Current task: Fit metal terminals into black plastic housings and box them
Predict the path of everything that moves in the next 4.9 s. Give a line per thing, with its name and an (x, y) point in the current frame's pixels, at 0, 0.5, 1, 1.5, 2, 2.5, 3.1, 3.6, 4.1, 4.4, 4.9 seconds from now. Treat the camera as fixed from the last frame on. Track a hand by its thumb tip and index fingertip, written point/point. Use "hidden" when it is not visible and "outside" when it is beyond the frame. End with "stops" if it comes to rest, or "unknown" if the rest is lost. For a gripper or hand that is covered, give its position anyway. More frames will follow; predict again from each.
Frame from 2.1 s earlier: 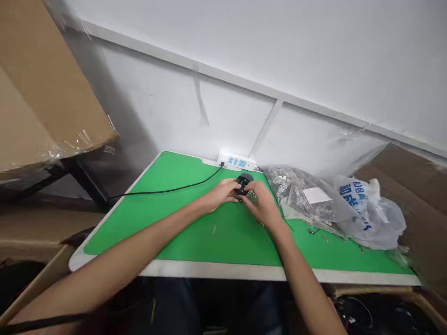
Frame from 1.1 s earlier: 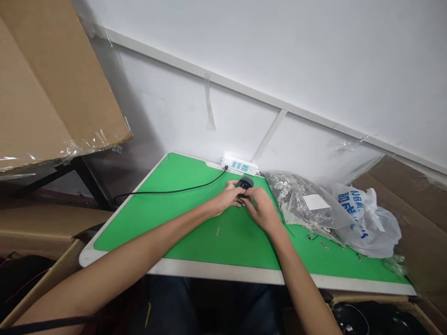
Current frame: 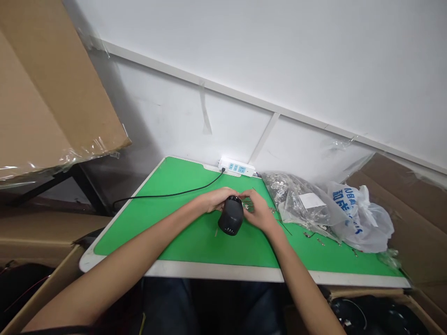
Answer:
black curved plastic housing: (231, 214) (230, 215) (228, 217) (228, 216) (228, 218) (229, 218) (229, 216) (230, 217) (230, 219) (231, 214) (250, 182)
left hand: (242, 198)/(238, 199) (245, 197)/(239, 200) (245, 199)/(238, 201) (243, 198)/(237, 201) (241, 198)/(234, 199) (241, 198)/(234, 199) (243, 197)/(237, 199) (240, 199)/(236, 200) (243, 198)/(239, 202) (242, 196)/(238, 197) (235, 177)/(237, 177)
right hand: (240, 204)/(238, 197) (240, 205)/(238, 199) (241, 205)/(237, 202) (241, 205)/(236, 201) (241, 205)/(235, 202) (240, 205)/(232, 201) (239, 205)/(236, 198) (240, 206)/(235, 202) (242, 206)/(235, 206) (243, 204)/(236, 202) (261, 186)/(261, 174)

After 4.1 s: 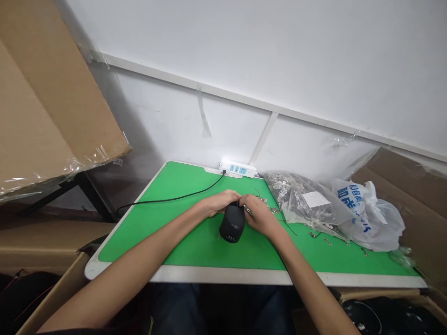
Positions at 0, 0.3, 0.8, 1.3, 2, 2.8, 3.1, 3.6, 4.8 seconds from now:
black curved plastic housing: (233, 221) (234, 216) (252, 183) (249, 179) (248, 188) (236, 175) (233, 175) (241, 185) (241, 185)
small metal terminal: hidden hidden hidden hidden (257, 194) (268, 182) (263, 185) (249, 187) (246, 191)
left hand: (245, 200)/(241, 204) (244, 197)/(240, 199) (236, 179)/(238, 178) (244, 188)/(244, 181) (245, 186)/(246, 187) (232, 178)/(234, 178) (226, 174)/(237, 181) (234, 179)/(246, 190) (237, 180)/(242, 190)
right hand: (245, 208)/(237, 208) (245, 206)/(238, 204) (263, 187)/(262, 175) (261, 189)/(259, 189) (256, 194)/(255, 196) (269, 183)/(267, 181) (266, 186)/(263, 182) (253, 188)/(250, 188) (246, 191)/(245, 194)

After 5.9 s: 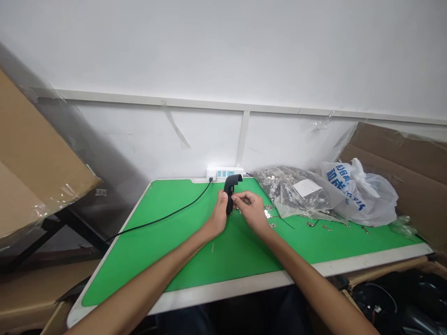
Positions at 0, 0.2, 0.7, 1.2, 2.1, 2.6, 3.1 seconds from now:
black curved plastic housing: (230, 190) (228, 190) (230, 195) (231, 197) stops
right hand: (230, 196)/(232, 198) (232, 195)/(230, 195) (233, 198)/(231, 194) (233, 197)/(232, 197) (232, 201)/(229, 203) (231, 204)/(227, 194) (233, 205)/(227, 200)

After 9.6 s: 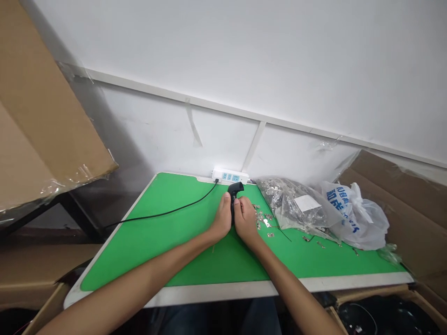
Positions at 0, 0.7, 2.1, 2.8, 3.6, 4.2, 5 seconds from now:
black curved plastic housing: (233, 198) (231, 197) (235, 204) (237, 204) (238, 206) (237, 207) (234, 201)
left hand: (228, 189)/(235, 197) (224, 188)/(238, 197) (234, 201)/(238, 200) (238, 201)/(239, 200) (236, 203)/(236, 202) (238, 202)/(236, 203) (235, 195)/(234, 195)
right hand: (237, 199)/(238, 210) (229, 211)/(233, 201) (234, 219)/(233, 209) (235, 219)/(234, 210) (235, 221)/(234, 212) (234, 222)/(234, 213) (234, 219)/(237, 201)

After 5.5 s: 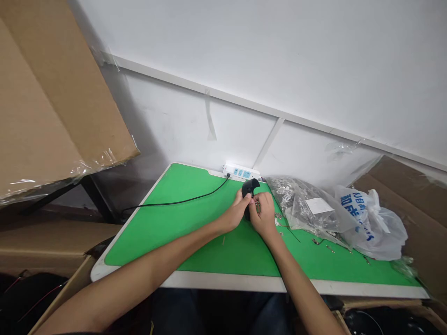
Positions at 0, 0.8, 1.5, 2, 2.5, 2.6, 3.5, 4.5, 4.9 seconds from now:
black curved plastic housing: (249, 194) (247, 191) (236, 184) (238, 184) (240, 184) (239, 186) (239, 191) stops
left hand: (253, 195)/(251, 188) (248, 191)/(248, 191) (229, 184)/(234, 188) (232, 184)/(235, 190) (235, 181)/(237, 189) (234, 181)/(236, 187) (237, 189)/(239, 187) (238, 191)/(239, 190) (239, 189)/(240, 190)
right hand: (252, 200)/(252, 205) (249, 197)/(248, 208) (236, 191)/(234, 198) (238, 192)/(235, 199) (237, 194)/(238, 198) (236, 197)/(239, 196) (231, 207)/(235, 199) (244, 199)/(242, 195) (243, 194)/(241, 191)

